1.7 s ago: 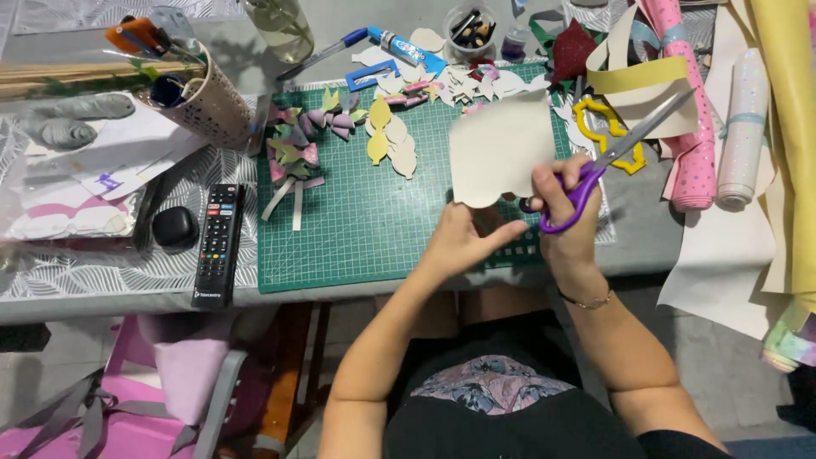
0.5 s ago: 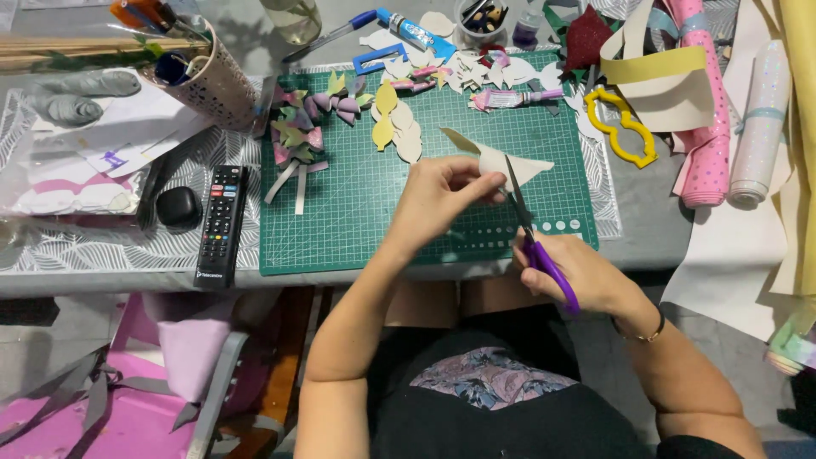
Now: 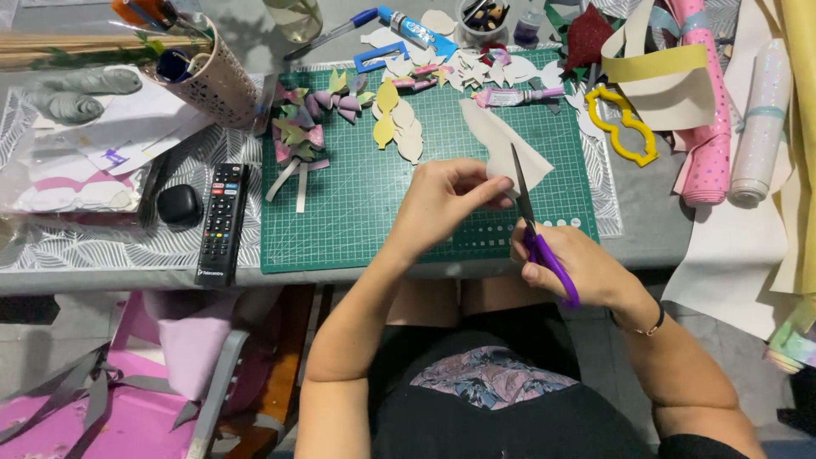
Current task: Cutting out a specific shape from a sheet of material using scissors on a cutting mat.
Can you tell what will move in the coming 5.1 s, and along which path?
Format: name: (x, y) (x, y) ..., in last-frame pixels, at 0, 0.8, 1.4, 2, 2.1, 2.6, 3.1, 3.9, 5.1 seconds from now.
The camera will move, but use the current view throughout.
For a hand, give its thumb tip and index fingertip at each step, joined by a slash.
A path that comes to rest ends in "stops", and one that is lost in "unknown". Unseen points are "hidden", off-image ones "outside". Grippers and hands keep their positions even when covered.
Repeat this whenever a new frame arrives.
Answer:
cream sheet of craft material: (507, 147) (511, 143) (518, 130) (519, 134) (519, 133) (527, 137) (527, 139) (531, 154) (542, 181)
left hand: (510, 184)/(511, 188) (512, 186)/(514, 188) (524, 198)/(517, 215) (525, 202)/(501, 228) (524, 201)/(501, 227) (518, 196)/(517, 202) (515, 196)/(513, 205) (512, 196)/(507, 206) (514, 204)/(512, 208)
right hand: (514, 270)/(520, 256) (513, 274)/(526, 266) (509, 277)/(514, 271) (507, 274)/(495, 270) (509, 273)/(494, 270) (503, 272)/(497, 269) (503, 270)/(500, 273) (504, 274)/(505, 274) (505, 284)/(511, 285)

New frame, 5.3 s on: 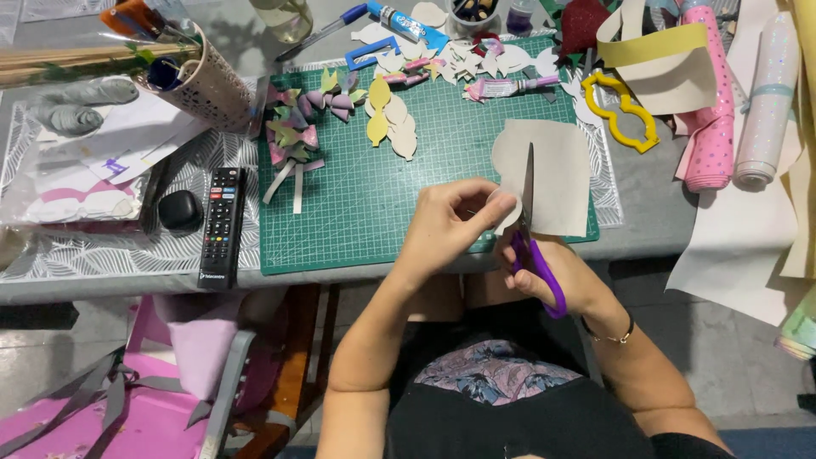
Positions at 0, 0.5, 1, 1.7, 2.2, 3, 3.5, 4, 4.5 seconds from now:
cream sheet of craft material: (543, 176) (545, 176) (548, 175) (562, 176) (554, 176) (555, 179) (523, 159) (532, 162) (531, 162)
left hand: (511, 200)/(508, 205) (508, 197)/(506, 197) (504, 188)/(504, 189) (505, 193)/(505, 198) (507, 197)/(507, 204) (506, 192)/(506, 196) stops
right hand: (506, 277)/(508, 271) (507, 275)/(509, 280) (510, 270)/(492, 270) (510, 275)/(506, 270) (513, 282)/(523, 279) (512, 278)/(533, 277) (493, 277)/(500, 278) (491, 268)/(504, 278) (486, 267)/(510, 288)

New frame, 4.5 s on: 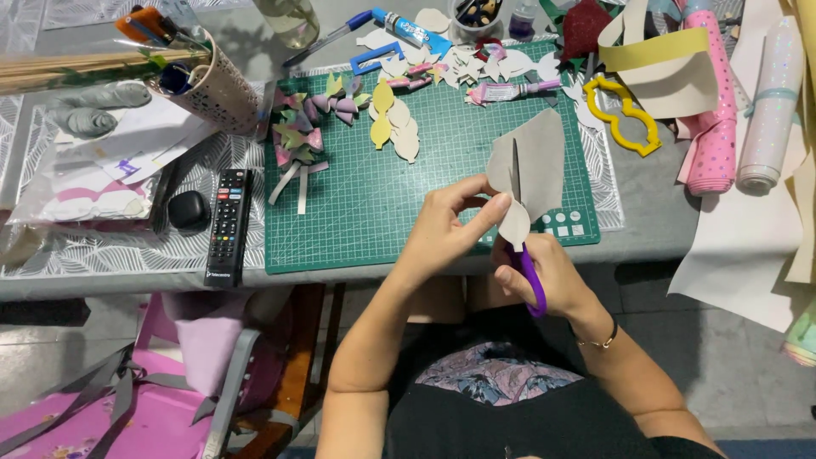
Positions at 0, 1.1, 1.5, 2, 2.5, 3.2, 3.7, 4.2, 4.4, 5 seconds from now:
cream sheet of craft material: (530, 166) (533, 169) (537, 164) (528, 161) (538, 170) (545, 182) (547, 191) (527, 163) (549, 189) (550, 193)
left hand: (508, 200)/(506, 199) (510, 189)/(504, 197) (502, 190)/(500, 200) (502, 189)/(498, 202) (509, 190)/(508, 208) (506, 189)/(504, 213) (500, 187)/(499, 207) (496, 181)/(493, 190) (502, 189)/(499, 204) (505, 192)/(503, 206)
right hand: (487, 270)/(510, 291) (499, 290)/(495, 268) (499, 279)/(489, 269) (492, 270)/(490, 275) (493, 271)/(488, 262) (493, 275)/(493, 265) (497, 268)/(505, 288) (513, 283)/(493, 281) (508, 267)/(496, 268) (508, 271)/(504, 272)

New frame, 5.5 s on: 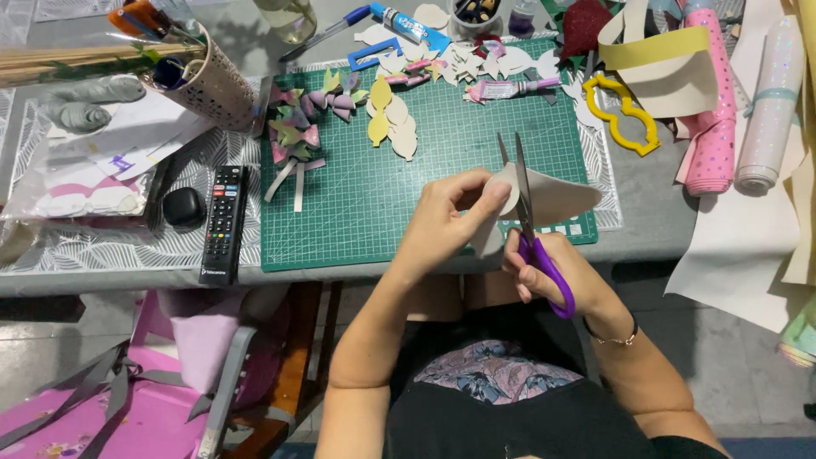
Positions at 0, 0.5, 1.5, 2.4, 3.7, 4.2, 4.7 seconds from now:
cream sheet of craft material: (548, 196) (546, 201) (548, 213) (543, 182) (505, 167) (510, 165) (506, 185)
cream bow-shaped cutout: hidden hidden (491, 223) (502, 215) (396, 127) stops
left hand: (506, 190)/(504, 207) (503, 188)/(504, 209) (503, 197)/(495, 226) (506, 182)/(506, 203) (463, 129)/(459, 119) (514, 184)/(513, 124) (511, 198)/(510, 136)
right hand: (512, 275)/(516, 279) (519, 273)/(509, 271) (520, 288)/(537, 289) (485, 259)/(498, 277) unknown

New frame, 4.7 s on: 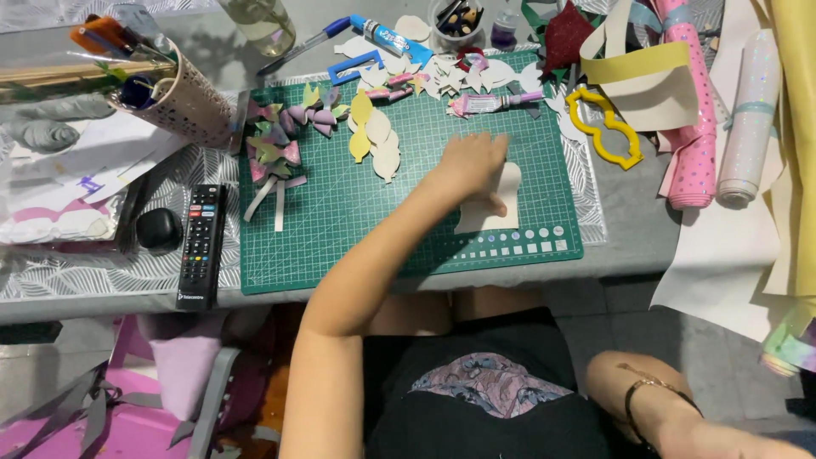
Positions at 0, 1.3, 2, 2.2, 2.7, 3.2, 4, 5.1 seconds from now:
purple-handled scissors: hidden (601, 132) (517, 236) stops
cream sheet of craft material: (495, 200) (504, 142) (477, 135) (480, 140) (481, 145) (481, 148) (481, 171) (471, 173)
left hand: (500, 213)/(498, 152) (503, 178)/(498, 175) (495, 180)/(483, 196) (500, 186)/(486, 204) (502, 192)/(482, 217) (504, 193)/(486, 216) (520, 206)/(498, 240) (514, 203)/(495, 229)

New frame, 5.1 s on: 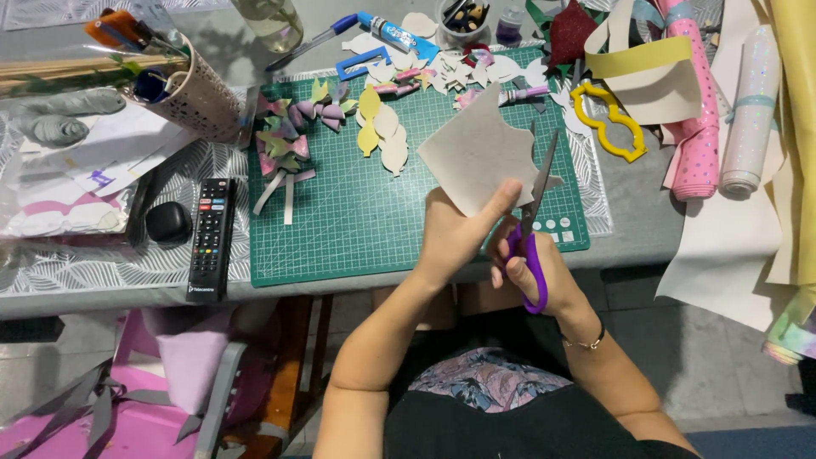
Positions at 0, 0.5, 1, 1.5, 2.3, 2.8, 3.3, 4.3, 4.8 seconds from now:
purple-handled scissors: (528, 224) (531, 223) (535, 226) (533, 232) (540, 238) (541, 235) (543, 241) (552, 246) (544, 240)
cream sheet of craft material: (482, 153) (484, 151) (493, 155) (494, 159) (508, 166) (518, 167) (518, 173) (520, 177) (511, 188)
left hand: (525, 181)/(506, 209) (523, 182)/(495, 211) (524, 193)/(487, 222) (519, 190)/(478, 227) (510, 201)/(468, 227) (514, 206)/(470, 226) (509, 210)/(464, 227) (509, 213)/(484, 226) (514, 208)/(486, 232)
right hand: (506, 271)/(499, 265) (511, 267)/(506, 269) (516, 275)/(506, 264) (514, 280)/(511, 275) (524, 284)/(526, 286) (534, 289)/(525, 280) (534, 292)/(547, 287) (546, 293)/(567, 285) (502, 283)/(518, 298)

